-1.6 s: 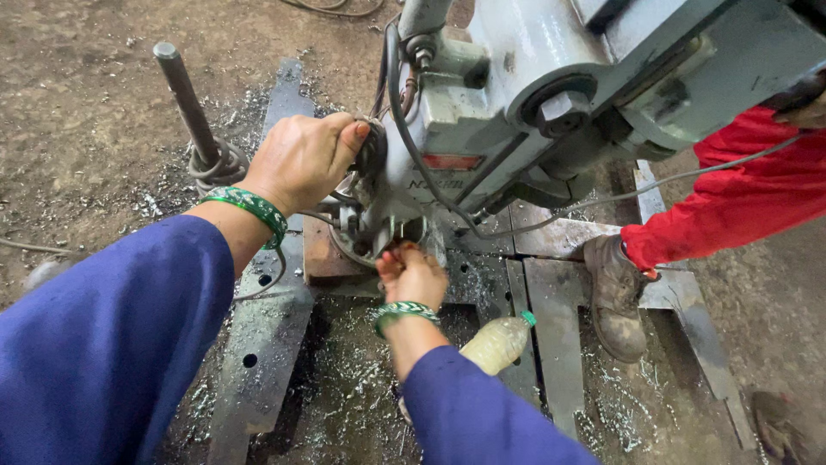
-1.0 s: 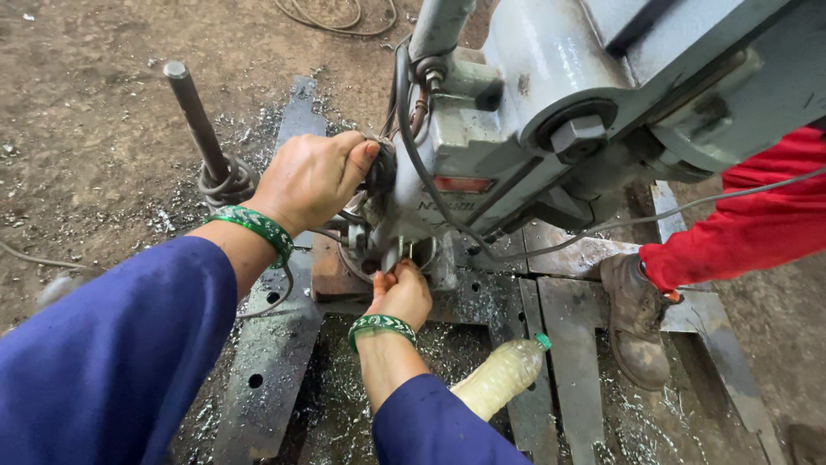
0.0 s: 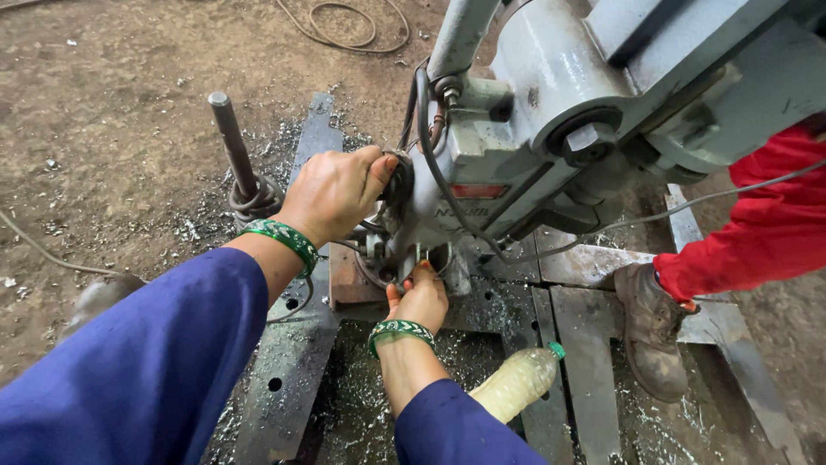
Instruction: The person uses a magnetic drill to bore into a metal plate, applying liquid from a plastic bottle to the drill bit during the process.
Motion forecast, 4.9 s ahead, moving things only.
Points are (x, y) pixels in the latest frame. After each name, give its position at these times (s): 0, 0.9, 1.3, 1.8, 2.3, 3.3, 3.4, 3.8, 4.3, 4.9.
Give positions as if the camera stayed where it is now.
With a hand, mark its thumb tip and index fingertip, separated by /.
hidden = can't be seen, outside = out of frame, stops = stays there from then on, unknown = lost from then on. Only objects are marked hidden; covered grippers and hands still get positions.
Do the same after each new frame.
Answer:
left hand: (393, 159)/(371, 177) (396, 165)/(398, 156) (389, 162)/(382, 153) (399, 149)/(393, 120) (398, 143)/(392, 115) (395, 159)/(380, 137) (403, 171)/(378, 137) (394, 197)/(374, 140) (375, 197)/(372, 139) (376, 195)/(373, 144)
right hand: (424, 263)/(420, 263) (411, 287)/(409, 285) (419, 263)/(414, 262) (411, 257)/(409, 253) (419, 262)/(413, 258) (419, 253)/(413, 252) (419, 256)/(413, 254) (422, 255)/(412, 256) (422, 250)/(423, 247) (421, 251)/(418, 253)

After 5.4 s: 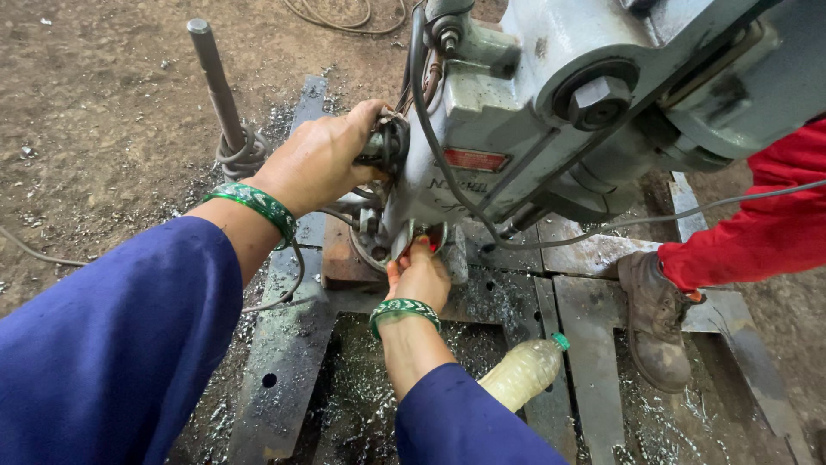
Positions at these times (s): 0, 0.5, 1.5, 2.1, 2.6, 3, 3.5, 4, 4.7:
right hand: (422, 236)/(416, 244) (420, 242)/(412, 248) (414, 252)/(416, 246) (413, 248)/(416, 243) (414, 248)/(416, 243) (415, 248)/(415, 243) (416, 247)/(416, 244) (418, 247)/(416, 243) (439, 237)/(430, 236)

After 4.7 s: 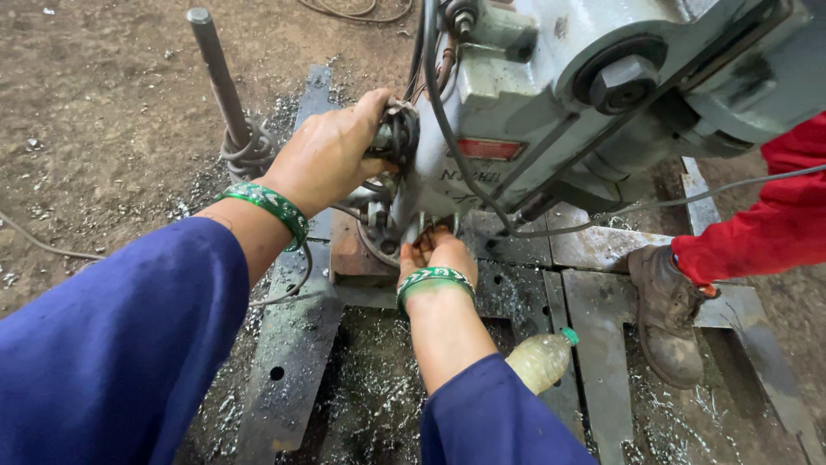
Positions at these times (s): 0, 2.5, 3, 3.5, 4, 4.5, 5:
left hand: (380, 163)/(384, 90) (430, 41)/(415, 40) (343, 208)/(336, 196) (436, 230)/(397, 182) (417, 187)/(405, 142) (397, 163)/(388, 136) (400, 158)/(400, 120)

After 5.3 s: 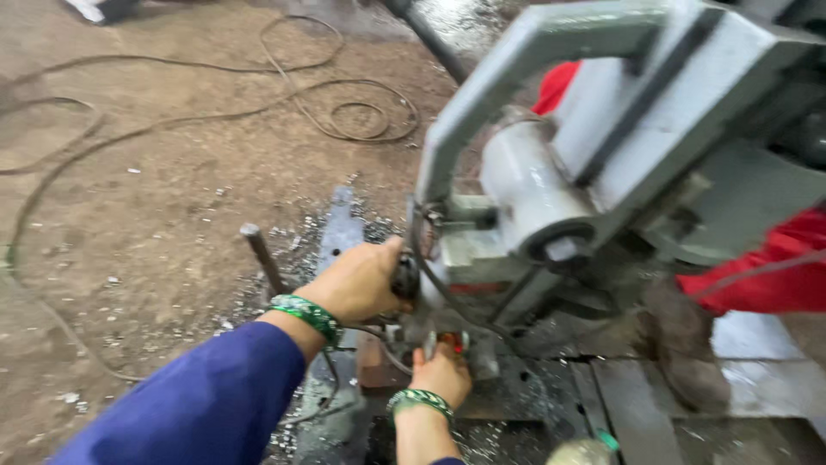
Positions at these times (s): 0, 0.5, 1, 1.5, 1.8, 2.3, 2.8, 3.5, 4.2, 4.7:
plastic bottle with green cap: (581, 455) (581, 455) (581, 455) (581, 455) (581, 455) (581, 455) (581, 455) outside (495, 451) (501, 445)
right hand: (423, 352)/(439, 347) (427, 357)/(451, 346) (446, 339)/(442, 331) (445, 338)/(440, 333) (451, 338)/(446, 334) (454, 340)/(447, 338) (412, 351)/(434, 344) (529, 462)/outside (484, 450)/(523, 446) (499, 448)/(529, 428)

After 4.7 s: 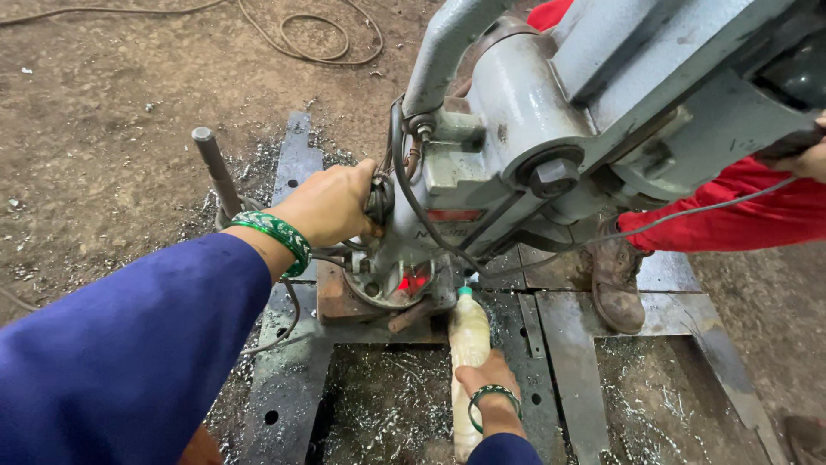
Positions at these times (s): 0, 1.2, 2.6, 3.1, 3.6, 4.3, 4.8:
left hand: (373, 233)/(364, 184) (370, 230)/(364, 181) (372, 231)/(369, 170) (363, 220)/(366, 175) (361, 217)/(363, 185) (361, 215)/(361, 183) (359, 210)/(357, 186)
right hand: (463, 374)/(491, 357) (472, 372)/(497, 356) (415, 274)/(413, 270) (415, 275)/(412, 269) (419, 267)/(411, 267) (409, 269)/(407, 270) (407, 268)/(410, 265)

